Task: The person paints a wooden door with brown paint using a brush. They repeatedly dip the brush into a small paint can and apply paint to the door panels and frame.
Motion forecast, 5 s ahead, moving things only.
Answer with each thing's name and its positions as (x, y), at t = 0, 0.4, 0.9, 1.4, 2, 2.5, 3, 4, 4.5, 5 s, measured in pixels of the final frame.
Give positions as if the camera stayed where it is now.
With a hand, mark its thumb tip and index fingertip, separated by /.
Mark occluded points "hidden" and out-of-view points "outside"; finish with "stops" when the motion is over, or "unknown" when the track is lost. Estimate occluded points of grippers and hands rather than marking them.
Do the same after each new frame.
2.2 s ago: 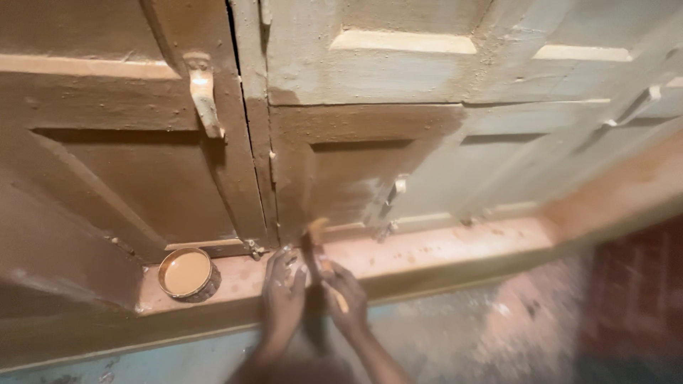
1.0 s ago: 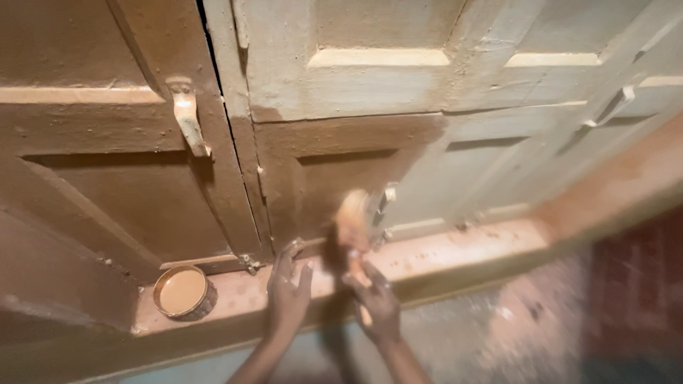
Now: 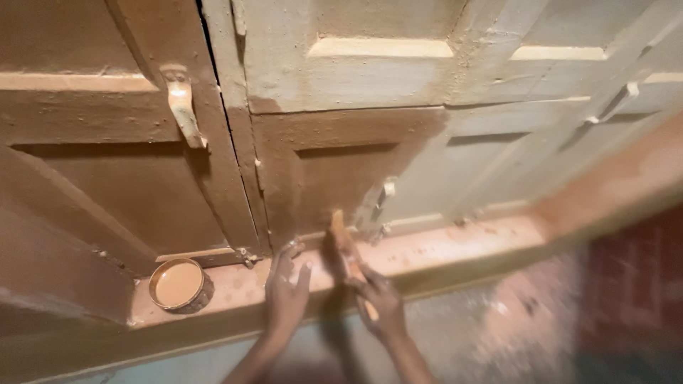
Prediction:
paintbrush with wooden handle: (350, 257) (397, 234) (362, 262) (364, 251) (368, 257) (360, 257) (374, 252) (163, 267) (155, 276) (167, 281)
left hand: (307, 265)/(299, 245) (313, 266)/(306, 250) (314, 271)/(308, 253) (315, 274)/(308, 257) (313, 277)/(306, 262) (309, 277)/(301, 260) (309, 278)/(299, 260) (153, 344)/(141, 333) (135, 339)/(127, 329) (143, 338)/(134, 328)
right hand: (360, 292)/(353, 277) (395, 274)/(395, 267) (368, 279)/(366, 269) (365, 283)/(362, 271) (370, 284)/(370, 270) (363, 280)/(360, 269) (378, 273)/(377, 260) (173, 269)/(177, 264) (154, 275)/(159, 269) (183, 281)/(177, 275)

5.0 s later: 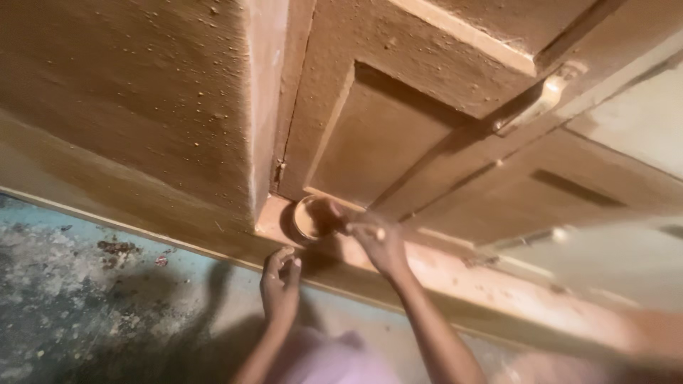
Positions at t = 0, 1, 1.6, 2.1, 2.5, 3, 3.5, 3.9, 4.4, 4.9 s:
paintbrush with wooden handle: (341, 223) (354, 242) (384, 246) (365, 266) (375, 257) (493, 300) (676, 329) outside (668, 311) (629, 296)
left hand: (297, 260)/(290, 247) (303, 258)/(296, 246) (299, 263)/(294, 251) (301, 269)/(295, 257) (313, 278)/(308, 266) (395, 283)/(391, 264) (532, 289)/(530, 264) (592, 285)/(582, 263) (566, 284)/(560, 263) (534, 291)/(530, 266)
right hand: (356, 230)/(352, 222) (388, 244)/(384, 239) (400, 270)/(399, 261) (373, 293)/(372, 287) (401, 268)/(393, 260) (530, 337)/(515, 317) outside outside (665, 347)/(678, 338) (616, 330)/(626, 322)

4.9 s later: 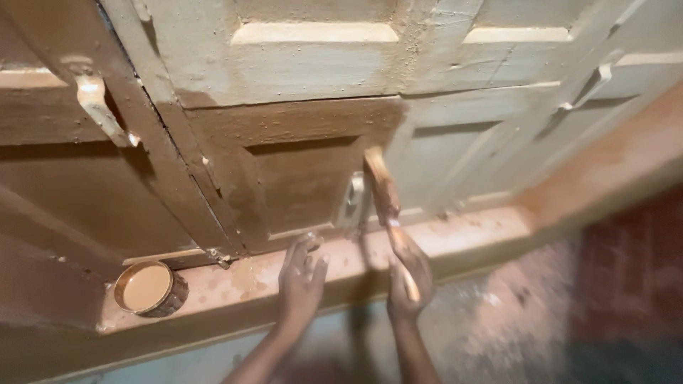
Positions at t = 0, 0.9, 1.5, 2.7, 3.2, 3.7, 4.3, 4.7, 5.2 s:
paintbrush with wooden handle: (392, 221) (378, 228) (360, 206) (348, 242) (342, 246) (375, 241) (359, 261) (393, 236) (355, 257)
left hand: (323, 258)/(315, 235) (303, 278)/(298, 259) (337, 255)/(332, 239) (307, 272)/(299, 256) (303, 275)/(298, 260) (312, 274)/(308, 261) stops
right hand: (394, 257)/(397, 246) (385, 259)/(385, 244) (365, 253)/(367, 240) (346, 283)/(345, 274) (335, 282)/(335, 271) (383, 261)/(383, 252) (368, 275)/(366, 265) (401, 268)/(398, 257) (363, 283)/(359, 272)

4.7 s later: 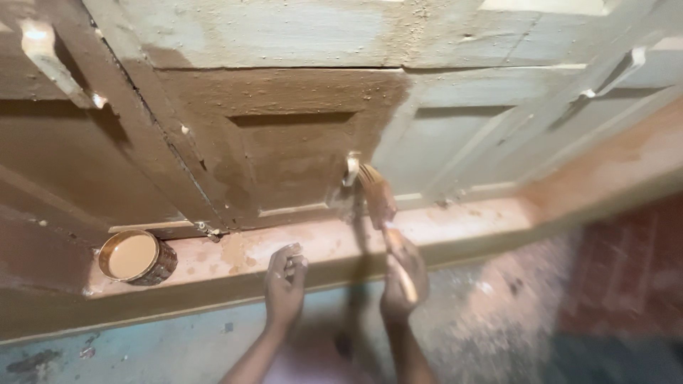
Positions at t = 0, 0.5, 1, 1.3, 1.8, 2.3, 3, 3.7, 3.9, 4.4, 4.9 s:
paintbrush with wooden handle: (387, 225) (347, 244) (339, 251) (341, 249) (335, 249) (355, 239) (368, 248) (544, 168) (478, 162) (538, 154) (417, 179)
left hand: (302, 260)/(298, 246) (302, 262)/(300, 249) (300, 267)/(299, 254) (303, 269)/(302, 256) (297, 269)/(296, 256) (299, 270)/(299, 257) (306, 266)/(303, 250) (367, 211)/(358, 188) (379, 211)/(368, 186) (394, 216)/(382, 193) (369, 211)/(360, 188)
right hand: (394, 259)/(392, 247) (353, 272)/(350, 260) (343, 278)/(337, 266) (346, 270)/(342, 259) (338, 277)/(335, 265) (361, 260)/(359, 247) (374, 266)/(371, 255) (539, 211)/(548, 199) (465, 208)/(478, 197) (531, 202)/(544, 186) (420, 230)/(441, 227)

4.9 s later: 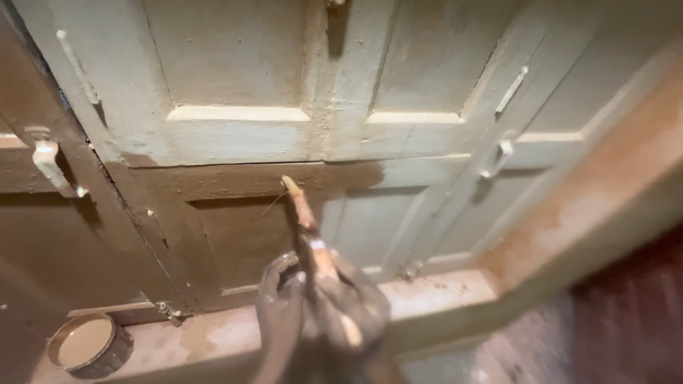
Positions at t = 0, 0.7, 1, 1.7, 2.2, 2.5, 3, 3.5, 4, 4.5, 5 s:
paintbrush with wooden handle: (316, 244) (294, 242) (395, 228) (415, 230) (415, 221) (438, 222) (469, 208) (509, 212) (432, 228) (479, 229) (380, 257)
left hand: (301, 275)/(295, 256) (293, 286)/(293, 288) (305, 286)/(302, 280) (355, 266)/(350, 258) (360, 256)/(349, 240) (359, 253)/(349, 235) (360, 259)/(352, 245) (362, 260)/(353, 245) (359, 262)/(351, 247) (345, 264)/(335, 248) (317, 273)/(307, 260)
right hand: (322, 284)/(332, 280) (299, 287)/(294, 276) (393, 265)/(399, 256) (421, 263)/(431, 250) (413, 256)/(421, 245) (444, 255)/(449, 251) (465, 241)/(471, 232) (513, 242)/(513, 233) (444, 263)/(448, 255) (472, 256)/(479, 252) (383, 293)/(387, 288)

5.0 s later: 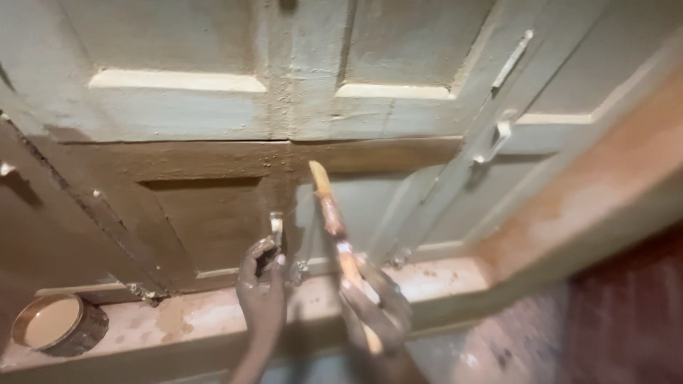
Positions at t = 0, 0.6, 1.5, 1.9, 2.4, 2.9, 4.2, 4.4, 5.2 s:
paintbrush with wooden handle: (343, 246) (324, 241) (319, 246) (304, 278) (321, 268) (314, 293) (332, 282) (302, 290) (364, 281)
left hand: (280, 258)/(270, 244) (263, 268)/(255, 252) (264, 271)/(263, 274) (265, 277)/(265, 276) (270, 281)/(266, 267) (278, 282)/(277, 280) (277, 281)/(278, 277) (278, 284)/(277, 275) (287, 286)/(287, 278)
right hand: (344, 287)/(347, 283) (336, 277)/(330, 267) (329, 280)/(324, 274) (303, 311)/(296, 299) (329, 309)/(324, 296) (321, 322)/(314, 308) (334, 305)/(330, 293) (308, 315)/(303, 304) (363, 293)/(364, 284)

